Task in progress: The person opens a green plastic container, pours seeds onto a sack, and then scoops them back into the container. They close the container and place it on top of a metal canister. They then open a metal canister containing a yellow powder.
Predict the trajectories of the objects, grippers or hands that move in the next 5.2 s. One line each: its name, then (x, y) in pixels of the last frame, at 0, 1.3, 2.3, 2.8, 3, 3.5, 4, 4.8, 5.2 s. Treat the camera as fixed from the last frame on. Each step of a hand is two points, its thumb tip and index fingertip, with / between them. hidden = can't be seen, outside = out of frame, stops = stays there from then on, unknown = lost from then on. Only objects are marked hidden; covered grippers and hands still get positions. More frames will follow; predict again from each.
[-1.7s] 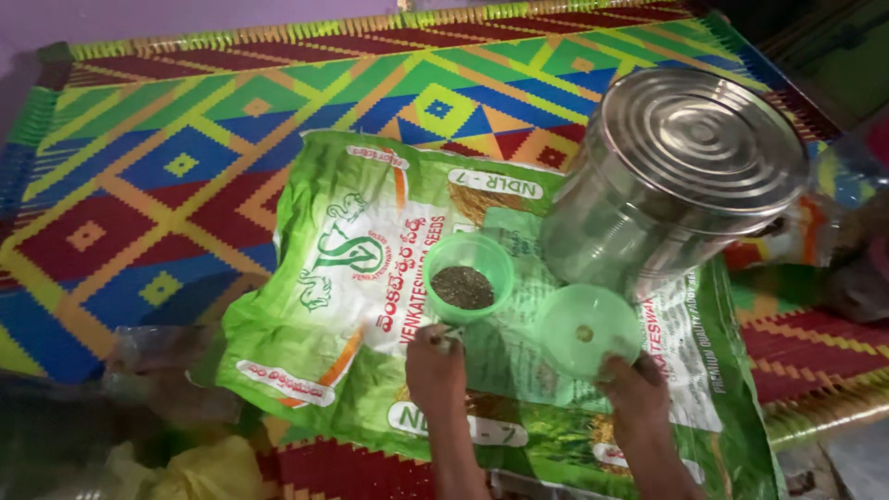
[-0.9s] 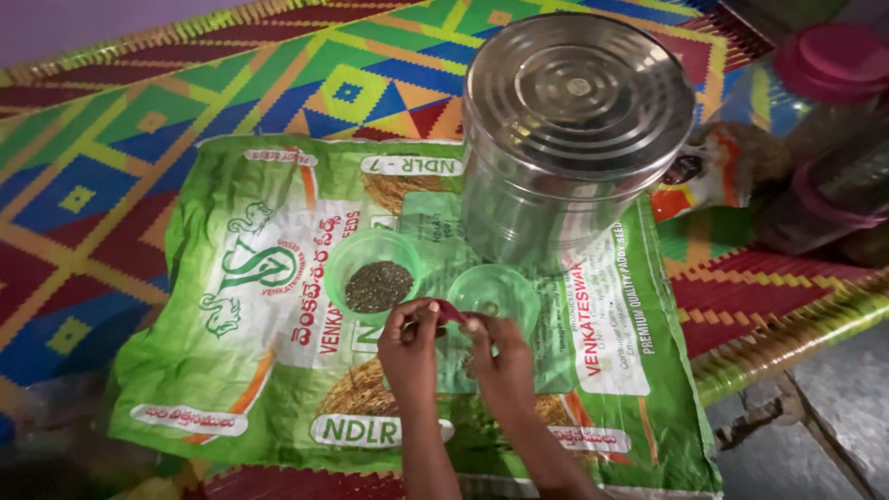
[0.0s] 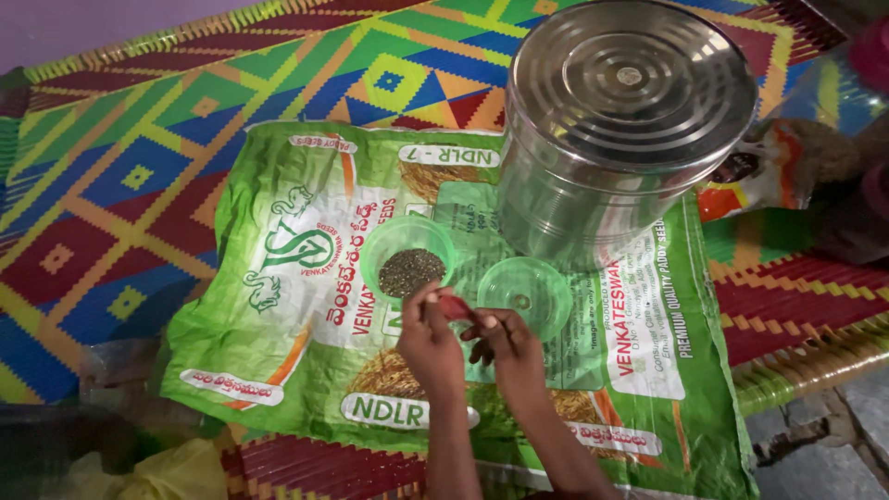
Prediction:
small red spoon: (454, 307) hidden (459, 299) (455, 292) (447, 288) (451, 292) (455, 295) (462, 301) (404, 282)
left hand: (431, 297)/(434, 282) (511, 330)/(507, 299) (455, 300)/(438, 276) (449, 302)/(423, 269) (434, 301)/(410, 271) (483, 313)/(480, 282) (451, 306)/(447, 283) (468, 308)/(452, 280) (421, 298)/(398, 276)
right hand: (488, 317)/(476, 317) (508, 312)/(505, 342) (493, 325)/(483, 314) (525, 307)/(521, 303) (520, 321)/(514, 289) (486, 334)/(483, 300) (479, 341)/(469, 317) (480, 342)/(486, 332) (506, 317)/(507, 308)

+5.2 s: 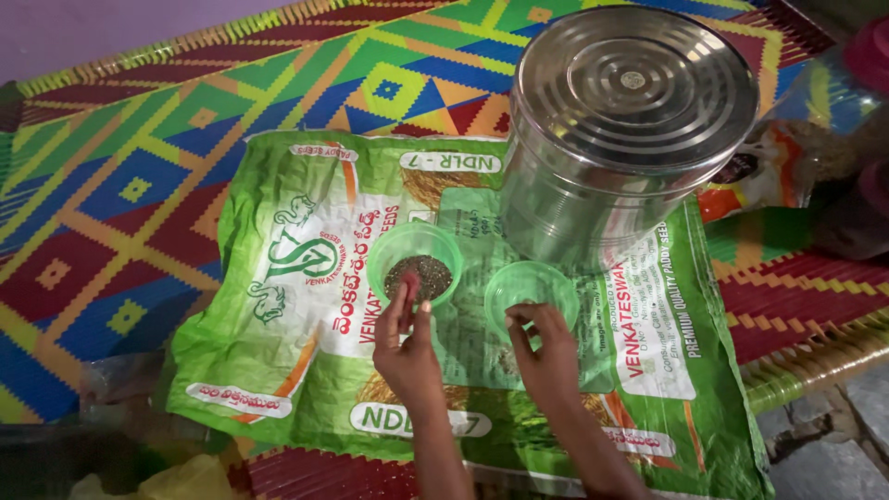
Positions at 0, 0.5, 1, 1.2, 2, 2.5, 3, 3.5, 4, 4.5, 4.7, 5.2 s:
green plastic container: (414, 267) (414, 267) (432, 259) (443, 259) (479, 256) (413, 260) (511, 289) (519, 300) (506, 331) (498, 331) (496, 327) (514, 305)
green plastic lid: (531, 300) (528, 300) (539, 282) (548, 273) (529, 288) (544, 289) (552, 295) (530, 303) (508, 330) (498, 326) (496, 326) (516, 299)
small red spoon: (408, 289) (423, 275) (442, 270) (449, 267) (472, 267) (416, 277) hidden hidden hidden hidden hidden hidden
left hand: (425, 305)/(402, 283) (432, 319)/(400, 287) (440, 309)/(431, 298) (448, 309)/(439, 298) (460, 318)/(445, 306) (426, 308)/(406, 299) (502, 339)/(495, 319) (497, 314)/(468, 288) (480, 309)/(461, 304) (464, 307)/(446, 312) (458, 309)/(443, 303) (503, 317)/(470, 273)
right hand: (510, 322)/(512, 312) (497, 343)/(505, 321) (537, 308)/(544, 296) (589, 293)/(585, 288) (561, 298)/(558, 295) (592, 293)/(573, 280) (610, 296)/(587, 286) (572, 294)/(580, 270) (558, 298)/(555, 287) (528, 317)/(533, 290) (532, 332)/(532, 275) (553, 308)/(556, 281)

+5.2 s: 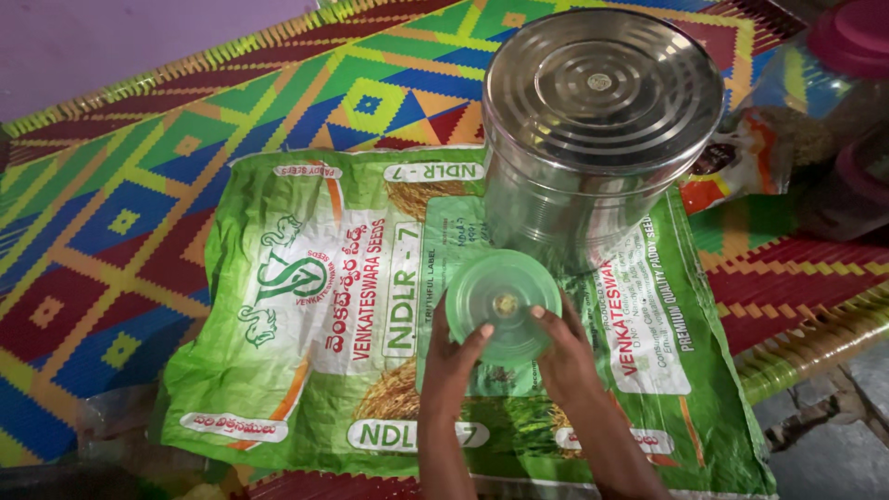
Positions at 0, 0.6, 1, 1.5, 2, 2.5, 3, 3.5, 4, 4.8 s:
green plastic container: (501, 312) (488, 303) (485, 327) (480, 318) (486, 339) (478, 325) (471, 330) (482, 335) (479, 350) (451, 317)
green plastic lid: (503, 306) (488, 296) (486, 322) (481, 311) (486, 336) (477, 317) (471, 324) (481, 328) (478, 347) (447, 309)
left hand: (489, 326)/(455, 284) (473, 319)/(436, 289) (447, 332)/(432, 286) (449, 324)/(424, 295) (444, 324)/(440, 294) (439, 319)/(428, 296) (431, 322)/(417, 299) (439, 326)/(429, 306) (431, 327)/(429, 307) (424, 323)/(402, 314)
right hand: (540, 313)/(543, 284) (515, 325)/(522, 294) (525, 337)/(540, 308) (529, 321)/(533, 309) (530, 328)/(545, 316) (506, 326)/(515, 316) (516, 327)/(528, 330) (519, 324)/(531, 317) (514, 353)/(524, 326) (458, 378)/(511, 294)

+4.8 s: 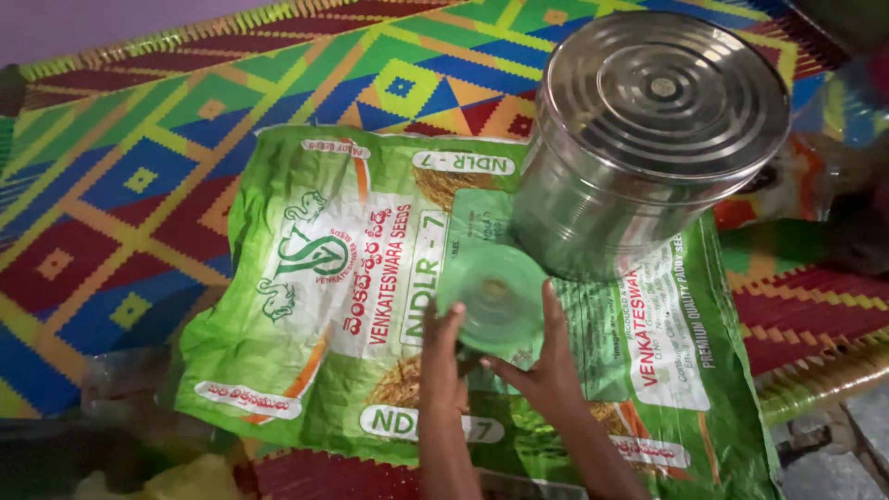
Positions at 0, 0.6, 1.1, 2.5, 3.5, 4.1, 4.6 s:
green plastic container: (490, 303) (613, 237) (653, 46) (655, 12) stops
green plastic lid: (492, 294) (648, 220) outside outside stops
left hand: (459, 307)/(431, 296) (450, 297)/(445, 288) (469, 303)/(465, 293) (646, 95)/(592, 54) (679, 88)/(657, 24) (702, 102)/(710, 88) (694, 137)/(700, 113)
right hand: (485, 365)/(552, 286) (588, 297)/(719, 243) (641, 72)/outside (729, 110)/(747, 78) (731, 106)/(730, 85) (741, 107)/(740, 90) (752, 144)/(764, 105)

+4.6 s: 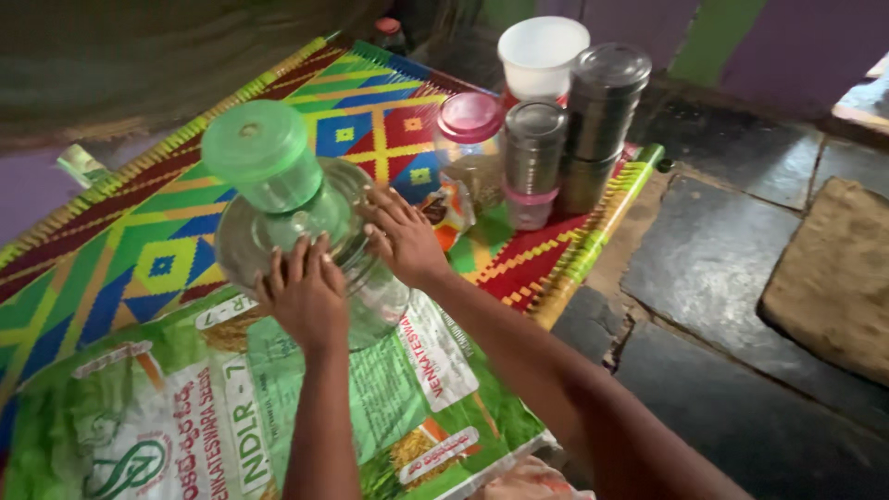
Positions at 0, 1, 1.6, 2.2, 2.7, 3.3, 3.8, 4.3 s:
small steel canister: (533, 147) (531, 147) (528, 160) (495, 223) (422, 316) (318, 450) (297, 440) (299, 439)
left hand: (321, 255)/(320, 235) (315, 260)/(316, 245) (317, 258)/(313, 237) (329, 253)/(317, 231) (344, 255)/(338, 228) outside outside outside
right hand: (370, 234)/(362, 206) (516, 148)/(538, 112) (514, 173)/(534, 117) (498, 230)/(504, 161) (420, 342)/(407, 256) (313, 487)/(274, 426) (289, 478)/(258, 419) (328, 423)/(324, 398)

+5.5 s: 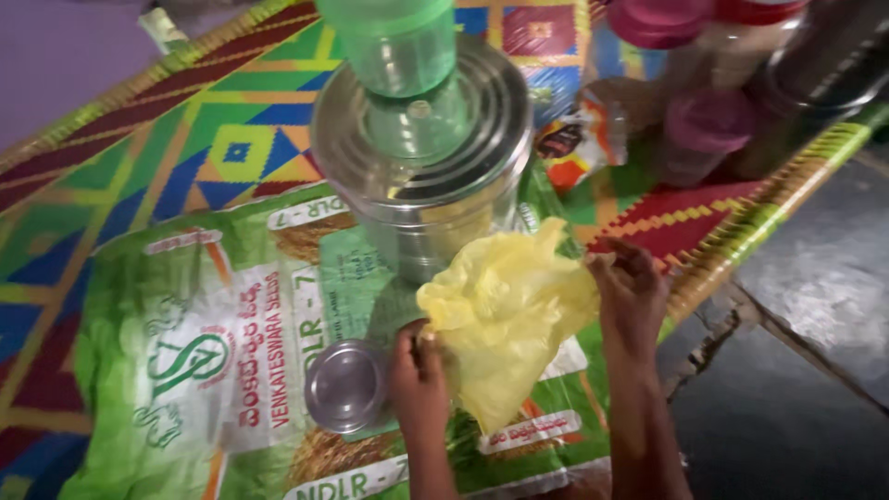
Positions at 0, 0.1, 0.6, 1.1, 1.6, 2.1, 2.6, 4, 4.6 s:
small steel canister: (349, 386) (349, 386) (349, 386) (352, 380) (357, 381) (343, 355) (356, 355) (392, 347) (414, 337)
yellow plastic bag: (507, 317) (507, 324) (498, 351) (482, 357) (481, 357) (492, 349) (449, 354) stops
left hand: (428, 335)/(426, 322) (419, 337)/(406, 320) (449, 369)/(411, 320) (376, 399)/(246, 366) (385, 437)/(261, 375) (371, 372)/(239, 365) (393, 381)/(274, 353) (403, 402)/(302, 332) (426, 375)/(330, 322)
right hand: (594, 262)/(607, 252) (608, 254)/(632, 239) (473, 323)/(464, 307) (435, 349)/(437, 298) (427, 361)/(416, 326) (423, 370)/(416, 320) (440, 327)/(435, 302) (364, 417)/(374, 321) (383, 396)/(400, 301)

